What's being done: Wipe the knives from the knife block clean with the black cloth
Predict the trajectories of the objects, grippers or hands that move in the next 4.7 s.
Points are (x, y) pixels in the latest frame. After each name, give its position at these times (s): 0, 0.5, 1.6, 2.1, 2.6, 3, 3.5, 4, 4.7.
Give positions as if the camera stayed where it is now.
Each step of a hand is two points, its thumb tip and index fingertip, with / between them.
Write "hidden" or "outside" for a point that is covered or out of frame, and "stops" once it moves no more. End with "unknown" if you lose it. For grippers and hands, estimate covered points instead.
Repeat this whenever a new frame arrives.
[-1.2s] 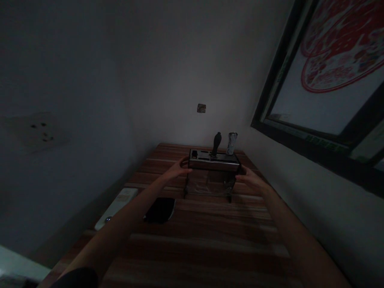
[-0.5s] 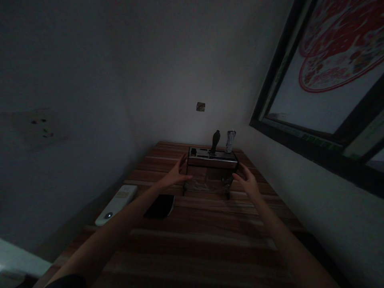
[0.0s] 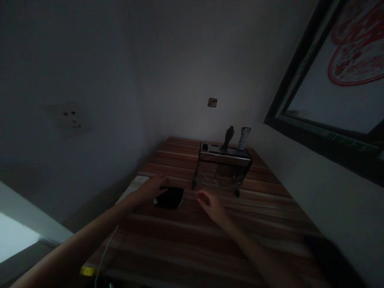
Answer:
black cloth: (170, 198) (170, 197) (219, 209) (219, 205) (218, 208) (217, 209) (215, 207) (217, 206) (218, 204)
left hand: (167, 190)/(171, 182) (165, 195)/(169, 187) (213, 201)/(215, 197) (213, 199)/(212, 194) (216, 202)/(213, 197) (216, 201)/(213, 199) (213, 200)/(211, 195) (212, 196)/(211, 193) (229, 160)/(238, 159)
right hand: (198, 199)/(195, 196) (176, 195)/(177, 186) (221, 201)/(224, 198) (223, 198)/(225, 196) (223, 201)/(224, 197) (222, 201)/(224, 198) (221, 201)/(222, 196) (226, 200)/(225, 194) (226, 196)/(223, 193)

